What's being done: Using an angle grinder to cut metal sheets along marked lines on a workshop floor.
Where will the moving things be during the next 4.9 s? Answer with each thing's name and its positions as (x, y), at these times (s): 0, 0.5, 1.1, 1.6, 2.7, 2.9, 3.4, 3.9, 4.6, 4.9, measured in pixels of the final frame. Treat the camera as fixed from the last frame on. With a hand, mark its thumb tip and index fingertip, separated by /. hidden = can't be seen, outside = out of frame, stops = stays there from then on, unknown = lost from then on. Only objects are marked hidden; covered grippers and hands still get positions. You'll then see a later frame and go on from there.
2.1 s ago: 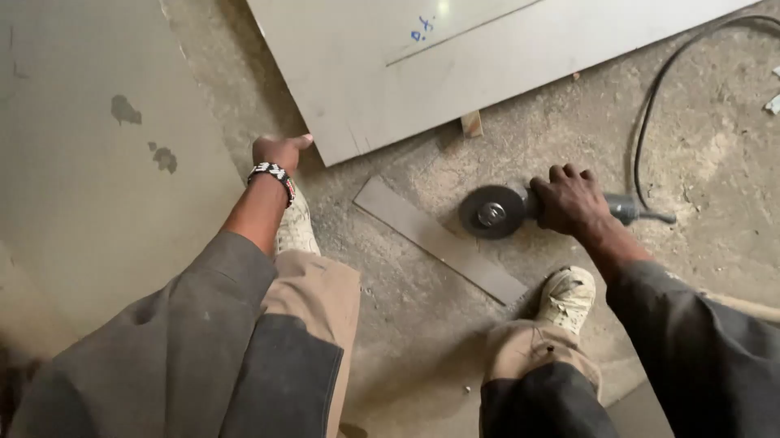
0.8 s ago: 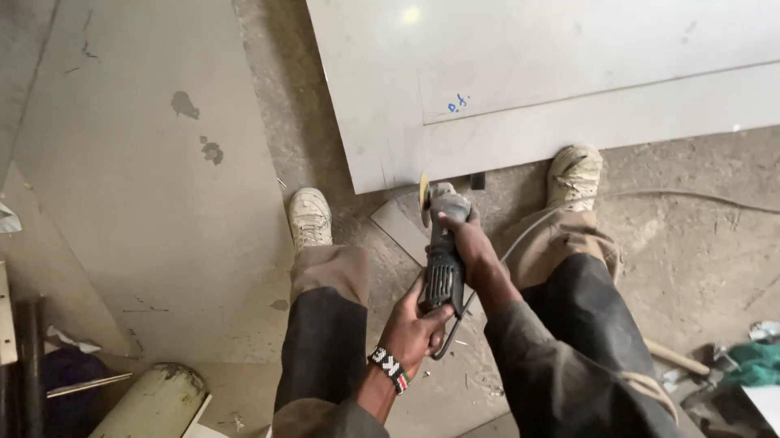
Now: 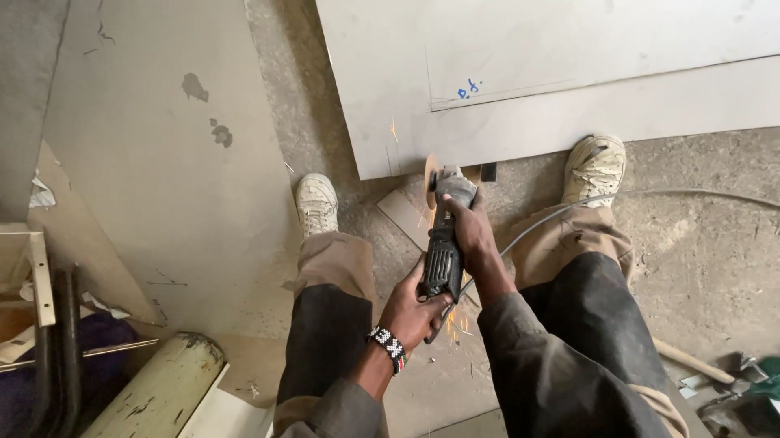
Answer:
grey and black corded angle grinder: (447, 229) (451, 211) (452, 207) (448, 202) (446, 185) (445, 177) (445, 179) (445, 163) stops
left hand: (449, 301)/(425, 254) (468, 280)/(434, 226) (464, 267)/(433, 217) (457, 260)/(432, 210) (456, 248)/(427, 196) (453, 244)/(426, 192) (454, 242)/(427, 189) (451, 231)/(424, 176) (462, 235)/(431, 183) (462, 229)/(433, 176)
right hand: (424, 195)/(456, 185) (429, 190)/(469, 181) (434, 185)/(474, 178) (435, 181)/(475, 173) (432, 164)/(475, 156) (431, 158)/(472, 147) (433, 159)/(474, 150) (429, 145)/(473, 133) (437, 153)/(476, 142) (437, 147)/(474, 136)

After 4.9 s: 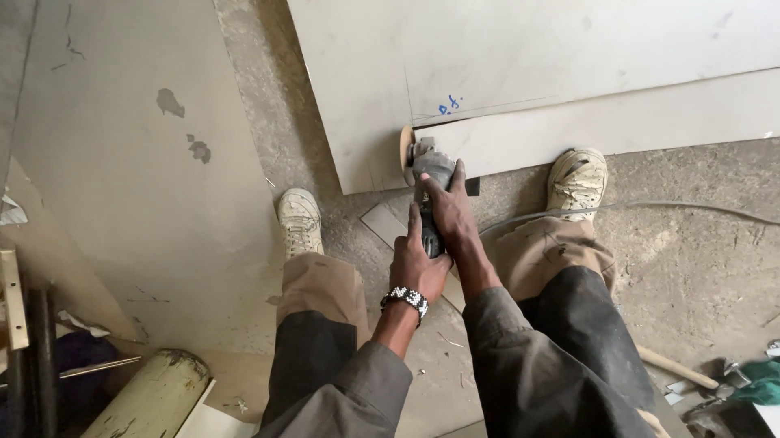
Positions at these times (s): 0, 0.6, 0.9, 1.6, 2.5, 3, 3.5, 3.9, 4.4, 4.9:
grey and black corded angle grinder: (430, 192) (430, 183) (428, 173) (422, 174) (421, 159) (418, 146) (418, 140) (417, 130) (414, 118) (416, 110)
left hand: (445, 258)/(415, 202) (438, 249)/(412, 195) (436, 242)/(409, 183) (426, 238)/(403, 184) (424, 224)/(401, 168) (425, 216)/(401, 158) (426, 210)/(403, 153) (424, 199)/(399, 141) (420, 187)/(396, 130) (421, 181)/(398, 126)
right hand: (418, 174)/(456, 159) (416, 165)/(456, 151) (414, 154)/(456, 142) (411, 153)/(452, 149) (409, 136)/(454, 132) (401, 123)/(450, 119) (406, 117)/(452, 113) (406, 105)/(452, 103) (404, 98)/(452, 91) (405, 88)/(450, 83)

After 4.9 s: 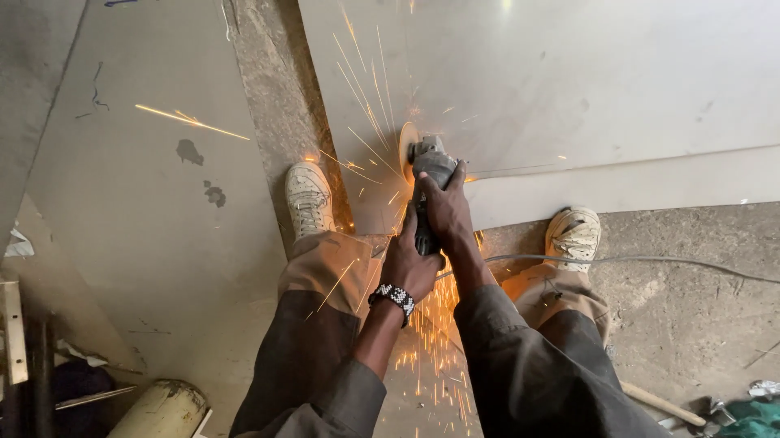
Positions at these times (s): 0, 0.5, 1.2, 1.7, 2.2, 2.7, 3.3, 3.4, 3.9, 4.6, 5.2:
grey and black corded angle grinder: (430, 191) (428, 184) (432, 180) (429, 168) (425, 162) (422, 150) (419, 135) (419, 132) (421, 131) (417, 109) (409, 88)
left hand: (436, 262)/(413, 205) (435, 254)/(411, 198) (440, 250)/(415, 189) (432, 238)/(410, 178) (429, 233)/(406, 173) (427, 222)/(403, 163) (424, 205)/(398, 143) (424, 205)/(399, 144) (423, 197)/(402, 141) (416, 185)/(394, 124) (414, 166)/(388, 103)
right hand: (421, 172)/(459, 161) (420, 165)/(459, 154) (422, 161)/(460, 152) (422, 149)/(461, 143) (414, 140)/(456, 135) (413, 128)/(456, 123) (410, 113)/(454, 107) (412, 112)/(455, 108) (403, 116)/(457, 103) (399, 94)/(454, 83) (388, 73)/(448, 58)

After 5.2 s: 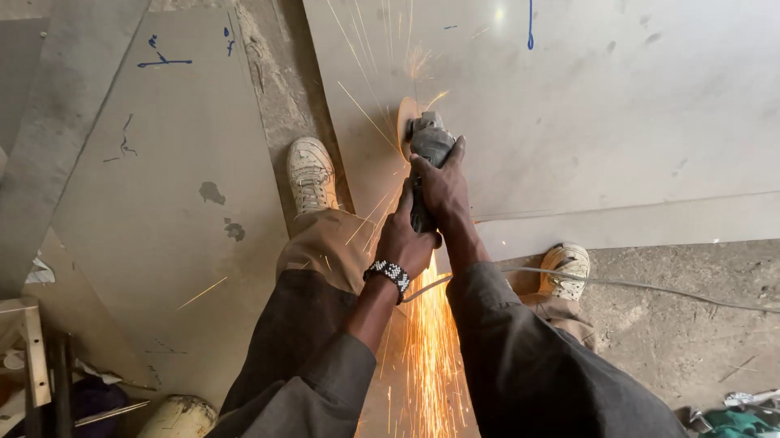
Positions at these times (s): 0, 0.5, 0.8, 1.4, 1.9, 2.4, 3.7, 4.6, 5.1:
grey and black corded angle grinder: (428, 168) (434, 178) (433, 173) (427, 154) (426, 154) (425, 150) (426, 131) (420, 107) (423, 105)
left hand: (435, 242)/(411, 181) (438, 243)/(416, 187) (436, 240)/(416, 185) (437, 222)/(410, 168) (435, 217)/(409, 169) (428, 213)/(406, 168) (426, 195)/(409, 150) (425, 174)/(403, 127) (424, 175)/(402, 128)
right hand: (410, 155)/(459, 135) (417, 164)/(463, 150) (416, 158)/(462, 142) (407, 142)/(458, 123) (411, 140)/(459, 124) (411, 135)/(457, 122) (409, 116)/(459, 101) (399, 93)/(455, 74) (406, 88)/(457, 72)

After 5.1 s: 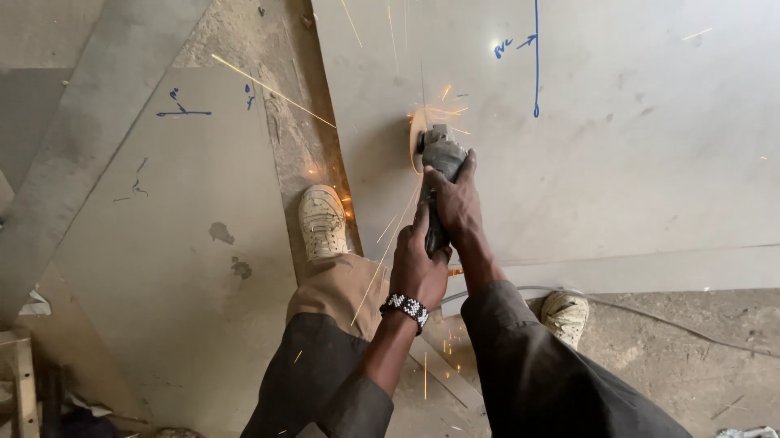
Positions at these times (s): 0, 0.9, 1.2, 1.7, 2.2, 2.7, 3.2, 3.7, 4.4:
grey and black corded angle grinder: (440, 181) (434, 159) (437, 159) (438, 161) (438, 154) (436, 142) (431, 129) (442, 150) (415, 141)
left hand: (442, 248)/(420, 201) (437, 226)/(414, 181) (440, 229)/(420, 184) (439, 230)/(420, 187) (438, 222)/(419, 181) (439, 216)/(419, 175) (435, 204)/(413, 164) (480, 145)/(435, 126) (429, 188)/(406, 143)
right hand: (425, 167)/(470, 148) (415, 143)/(465, 123) (419, 143)/(470, 124) (424, 145)/(469, 129) (424, 137)/(469, 121) (420, 124)/(468, 106) (418, 113)/(466, 94) (394, 127)/(450, 102) (382, 126)/(435, 111)

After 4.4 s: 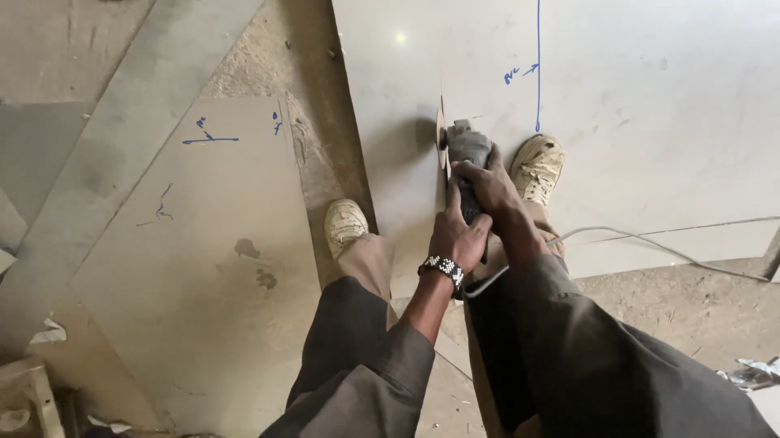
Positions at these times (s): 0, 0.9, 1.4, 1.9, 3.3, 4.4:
grey and black corded angle grinder: (467, 174) (483, 138) (487, 138) (483, 131) (478, 115) (477, 87)
left hand: (492, 217)/(458, 175) (498, 208)/(461, 153) (507, 203)/(469, 149) (506, 193)/(464, 143) (502, 172)/(466, 124) (500, 153)/(461, 101)
right hand: (439, 163)/(472, 142) (468, 130)/(502, 109) (475, 131)/(505, 112) (464, 124)/(497, 103) (462, 107)/(495, 88) (458, 80)/(495, 60)

